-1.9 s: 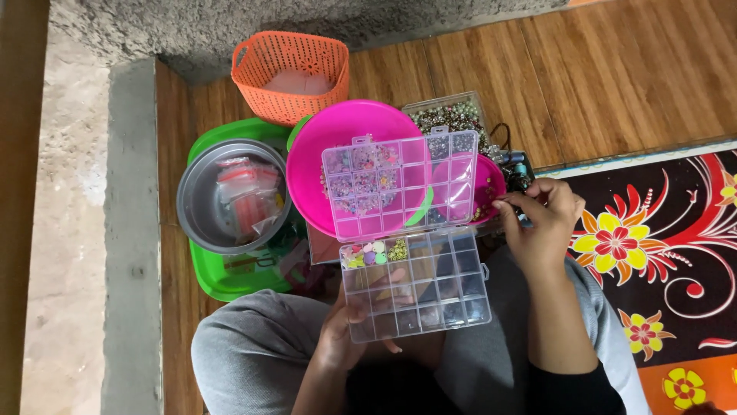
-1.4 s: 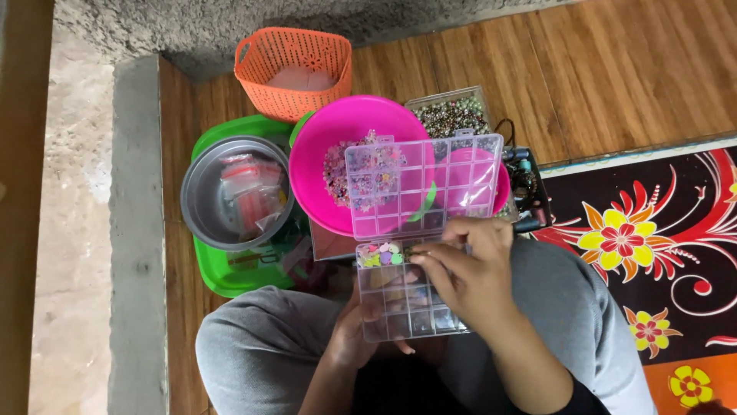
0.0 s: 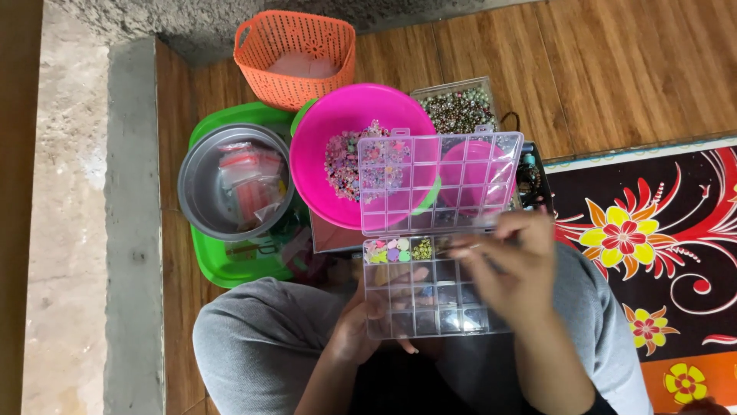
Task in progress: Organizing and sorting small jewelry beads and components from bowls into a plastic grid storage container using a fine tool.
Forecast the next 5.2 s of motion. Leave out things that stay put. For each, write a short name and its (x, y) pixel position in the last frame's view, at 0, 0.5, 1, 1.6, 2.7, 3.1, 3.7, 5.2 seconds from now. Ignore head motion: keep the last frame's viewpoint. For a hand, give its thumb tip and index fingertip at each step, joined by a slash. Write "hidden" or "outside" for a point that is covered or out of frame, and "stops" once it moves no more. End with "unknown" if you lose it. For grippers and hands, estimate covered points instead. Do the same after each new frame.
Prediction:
clear plastic grid organizer box with hinged lid: (435, 237) (401, 226) (400, 228) (403, 230) (407, 232) (408, 231) (435, 241) (422, 236)
thin metal tweezers: (479, 242) (543, 184) (519, 193) (511, 202) (506, 194) (507, 196) (451, 244) (497, 235)
left hand: (380, 311)/(391, 251) (354, 302)/(366, 247) (355, 306)/(360, 243) (355, 306)/(361, 247) (357, 307)/(368, 251) (358, 306)/(368, 250) (379, 317)/(393, 257) (369, 310)/(380, 251)
right hand: (455, 251)/(460, 238) (534, 185)/(540, 177) (500, 199)/(504, 188) (494, 210)/(501, 198) (489, 202)/(494, 191) (492, 201)/(498, 193) (431, 259)/(435, 243) (473, 244)/(481, 230)

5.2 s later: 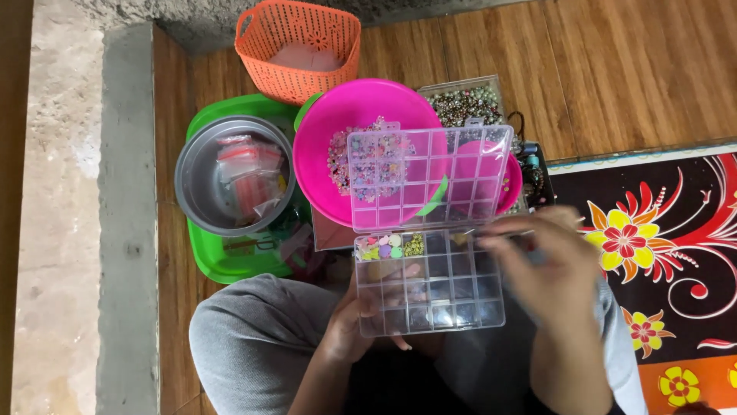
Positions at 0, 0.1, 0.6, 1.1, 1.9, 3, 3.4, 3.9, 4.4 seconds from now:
clear plastic grid organizer box with hinged lid: (427, 233) (432, 235) (408, 230) (410, 231) (428, 235) (413, 230) (426, 232) (393, 234) (397, 234)
thin metal tweezers: (507, 234) (459, 244) (524, 202) (503, 204) (456, 239) (527, 198) (457, 233) (499, 212) (497, 212)
left hand: (373, 307)/(383, 247) (377, 309)/(389, 251) (358, 306)/(371, 250) (361, 307)/(372, 250) (376, 306)/(388, 252) (364, 305)/(375, 248) (371, 307)/(379, 248) (343, 308)/(356, 251) (345, 312)/(353, 250)
right hand: (481, 243)/(491, 228) (441, 258)/(446, 244) (507, 209)/(516, 200) (486, 212)/(492, 201) (433, 248)/(440, 237) (501, 208)/(509, 203) (439, 245)/(448, 230) (484, 219)/(489, 206) (482, 221)/(488, 209)

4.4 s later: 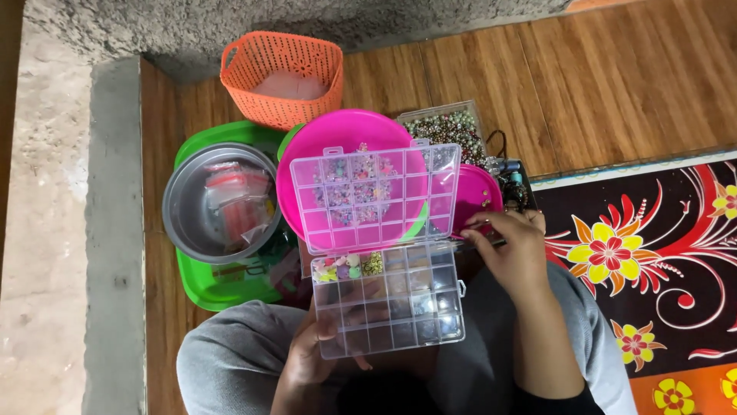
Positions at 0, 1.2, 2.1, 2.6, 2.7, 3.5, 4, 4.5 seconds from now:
clear plastic grid organizer box with hinged lid: (382, 251) (369, 248) (406, 254) (398, 254) (395, 256) (408, 256) (408, 254) (400, 253)
thin metal tweezers: (480, 226) (488, 225) (479, 249) (508, 218) (495, 225) (503, 250) (518, 219) (500, 222)
left hand: (333, 333)/(339, 269) (323, 331)/(325, 269) (349, 329)/(359, 277) (345, 334)/(357, 279) (343, 333)/(357, 282) (352, 334)/(363, 278) (352, 334)/(365, 280) (347, 331)/(354, 274)
right hand: (466, 235)/(472, 223) (472, 235)/(475, 220) (452, 258)/(459, 245) (489, 231)/(494, 219) (482, 236)/(485, 221) (468, 258)/(477, 243) (498, 230)/(507, 217) (487, 230)/(491, 220)

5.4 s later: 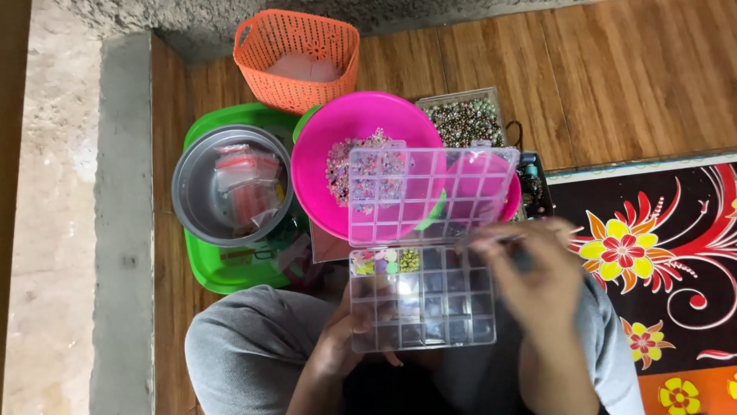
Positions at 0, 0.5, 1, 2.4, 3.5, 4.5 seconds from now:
clear plastic grid organizer box with hinged lid: (424, 249) (412, 245) (420, 246) (421, 250) (407, 247) (427, 254)
thin metal tweezers: (496, 240) (509, 214) (517, 227) (525, 213) (532, 213) (445, 265)
right hand: (473, 248)/(483, 236) (491, 224)/(499, 215) (491, 236)/(502, 226) (509, 219)/(515, 208) (516, 220)/(522, 209) (427, 278)/(431, 262)

